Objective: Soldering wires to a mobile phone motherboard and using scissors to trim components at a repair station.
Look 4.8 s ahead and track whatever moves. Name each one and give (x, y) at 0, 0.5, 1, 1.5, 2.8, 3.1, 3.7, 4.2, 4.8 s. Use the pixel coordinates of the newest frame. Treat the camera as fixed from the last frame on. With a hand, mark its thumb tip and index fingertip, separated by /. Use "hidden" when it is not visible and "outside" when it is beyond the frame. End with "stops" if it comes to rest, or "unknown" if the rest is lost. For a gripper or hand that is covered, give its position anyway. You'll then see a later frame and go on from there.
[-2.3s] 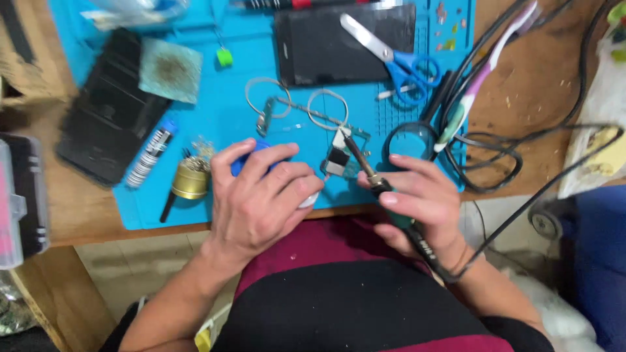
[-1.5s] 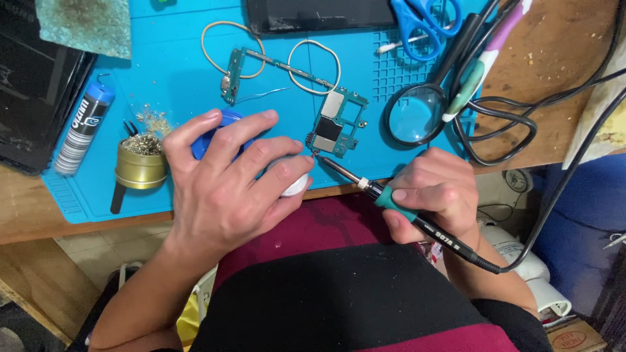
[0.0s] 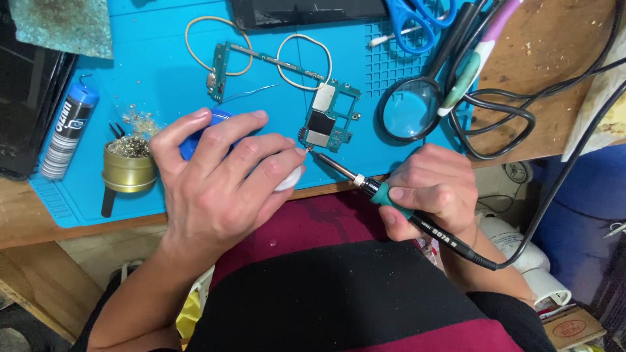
soldering iron with green and black handle: (384, 195) (383, 195) (393, 201) (381, 196) (382, 197) (386, 207) (428, 194) (393, 179) (354, 130)
green phone motherboard: (325, 120) (325, 120) (321, 126) (322, 125) (325, 125) (325, 127) (320, 131) (307, 139) (299, 131)
pink and white desoldering wick spool: (288, 177) (286, 173) (289, 168) (289, 170) (291, 168) (280, 172) (254, 183) (236, 187) hidden
left hand: (302, 153)/(297, 153) (296, 145)/(297, 153) (295, 139)/(293, 151) (297, 142)/(298, 149) (302, 150)/(294, 148) (298, 152)/(298, 150) (280, 164)/(278, 151) (260, 172)/(255, 164) (273, 173)/(273, 178)
right hand: (383, 204)/(400, 195) (382, 207)/(398, 196) (393, 213)/(411, 198) (381, 209)/(397, 196) (383, 207)/(401, 198) (385, 213)/(402, 211) (433, 233)/(435, 196) (338, 210)/(384, 198) (316, 150)/(337, 137)

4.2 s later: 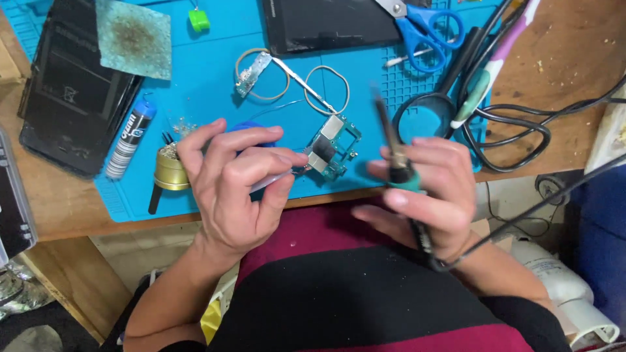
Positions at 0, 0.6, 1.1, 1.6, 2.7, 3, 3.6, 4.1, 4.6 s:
soldering iron with green and black handle: (404, 181) (369, 137) (409, 157) (396, 200) (387, 196) stops
green phone motherboard: (328, 145) (321, 140) (318, 135) (318, 135) (335, 135) stops
left hand: (286, 170)/(282, 164) (297, 174)/(297, 178) (293, 167)/(283, 158) (307, 151)/(300, 156) (312, 146)/(308, 163) (309, 144)/(306, 165) (311, 146)/(305, 167) (312, 148)/(305, 169) (334, 189)/(316, 144)
right hand: (354, 210)/(394, 196) (335, 156)/(354, 143) (394, 195)/(401, 163) (402, 214)/(414, 200) (393, 209)/(402, 198) (392, 208)/(403, 197) (392, 209)/(404, 197) (390, 209)/(403, 200) (388, 210)/(404, 202)

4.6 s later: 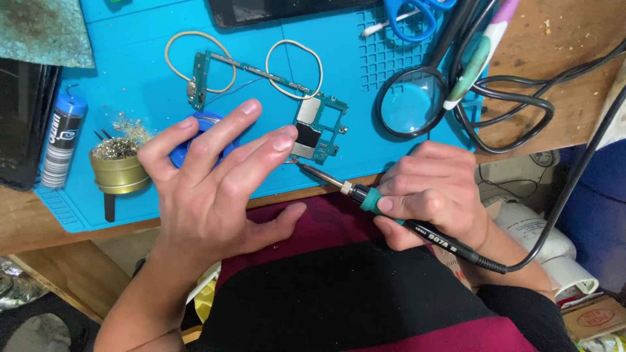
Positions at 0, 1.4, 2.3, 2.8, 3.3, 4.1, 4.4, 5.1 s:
soldering iron with green and black handle: (372, 199) (370, 201) (362, 200) (362, 200) (362, 199) (358, 198) stops
green phone motherboard: (312, 131) (299, 133) stops
pink and white desoldering wick spool: hidden (243, 168) (239, 172) (239, 172) (248, 182) (236, 184) stops
left hand: (309, 194)/(283, 143) (282, 199)/(286, 168) (286, 176)/(291, 169) (279, 181)/(287, 179) (266, 177)/(258, 154) (251, 160)/(265, 177) (249, 158)/(263, 177) (250, 157)/(260, 182)
right hand: (374, 213)/(391, 204) (378, 219)/(389, 203) (368, 219)/(380, 203) (369, 217)/(383, 203) (368, 214)/(382, 202) (364, 217)/(377, 203) stops

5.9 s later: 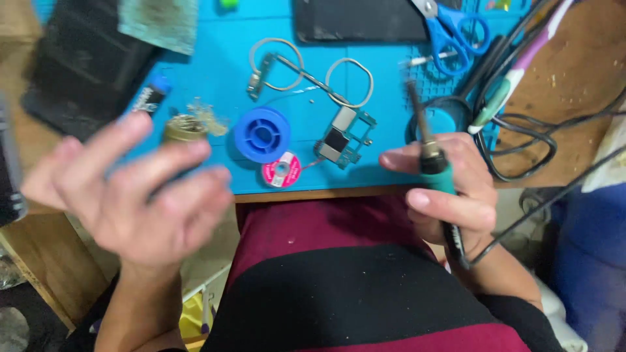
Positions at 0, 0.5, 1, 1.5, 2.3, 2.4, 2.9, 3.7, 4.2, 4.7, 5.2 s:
soldering iron with green and black handle: (437, 179) (454, 190) (486, 214) (527, 212) (534, 227) (534, 216) (501, 209) (532, 166) (554, 180) outside (530, 200)
small green cap: (229, 3) (229, 3) (229, 3) (232, 20) (224, 29) stops
left hand: (233, 194)/(217, 168) (139, 162)/(130, 162) (234, 27)/outside (235, 31)/(214, 22) (63, 61)/(84, 22) (101, 80)/(83, 63) (72, 126)/(89, 111) (293, 60)/(234, 81) (140, 215)/(163, 191) (221, 195)/(230, 187) outside
right hand: (412, 195)/(414, 193) (423, 222)/(410, 211) (461, 277)/(436, 225) (519, 292)/(489, 229) (528, 286)/(549, 246) (518, 268)/(536, 234) (507, 268)/(502, 228) (507, 178)/(526, 164) (541, 254)/(546, 189) (555, 253)/(567, 203) (493, 257)/(483, 206)

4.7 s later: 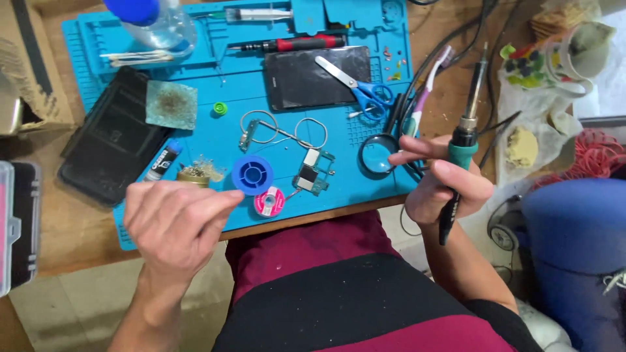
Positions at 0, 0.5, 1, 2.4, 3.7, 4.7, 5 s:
soldering iron with green and black handle: (462, 153) (419, 164) (428, 178) (407, 167) (366, 157) (357, 166) (358, 169)
green and white flux syringe tube: hidden hidden hidden (331, 190) (324, 186) (317, 189) (318, 190)
left hand: (234, 198)/(238, 195) (50, 74)/(39, 62) outside (314, 204)/(302, 179) (280, 180)/(278, 168) (275, 179)/(277, 178) (274, 180)/(277, 181)
right hand: (444, 193)/(439, 162) (413, 204)/(399, 176) (428, 217)/(412, 194) (342, 206)/(389, 191) (324, 198)/(351, 176) (317, 202)/(339, 184) (317, 205)/(339, 188)

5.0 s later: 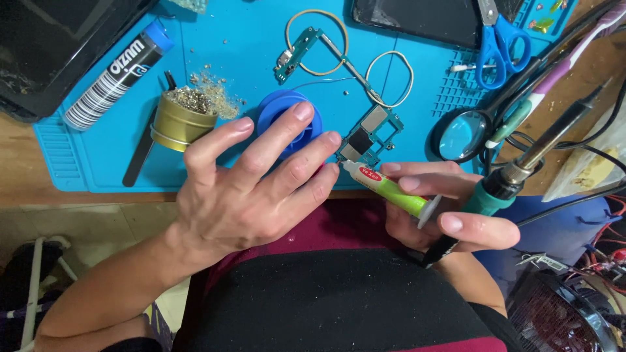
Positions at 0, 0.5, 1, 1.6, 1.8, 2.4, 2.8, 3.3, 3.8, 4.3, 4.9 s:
soldering iron with green and black handle: (488, 198) (483, 195) (512, 188) outside outside (622, 257) (610, 249) (587, 227) (469, 219) (444, 214) (437, 211)
green and white flux syringe tube: (389, 188) (387, 186) (404, 190) (459, 265) (494, 303) hidden hidden hidden hidden hidden hidden
left hand: (332, 158)/(336, 161) (331, 159)/(332, 161) (336, 173)/(335, 169) (461, 318)/(431, 238) outside/(495, 287) unknown
right hand: (383, 210)/(452, 222) (381, 204)/(447, 217) (408, 210)/(477, 212) (455, 284)/(609, 325) (476, 306)/(618, 333) (569, 316)/(563, 273) (560, 299)/(558, 266) (582, 292)/(606, 202) (464, 236)/(490, 219) (443, 228)/(462, 215) (434, 222)/(453, 211)

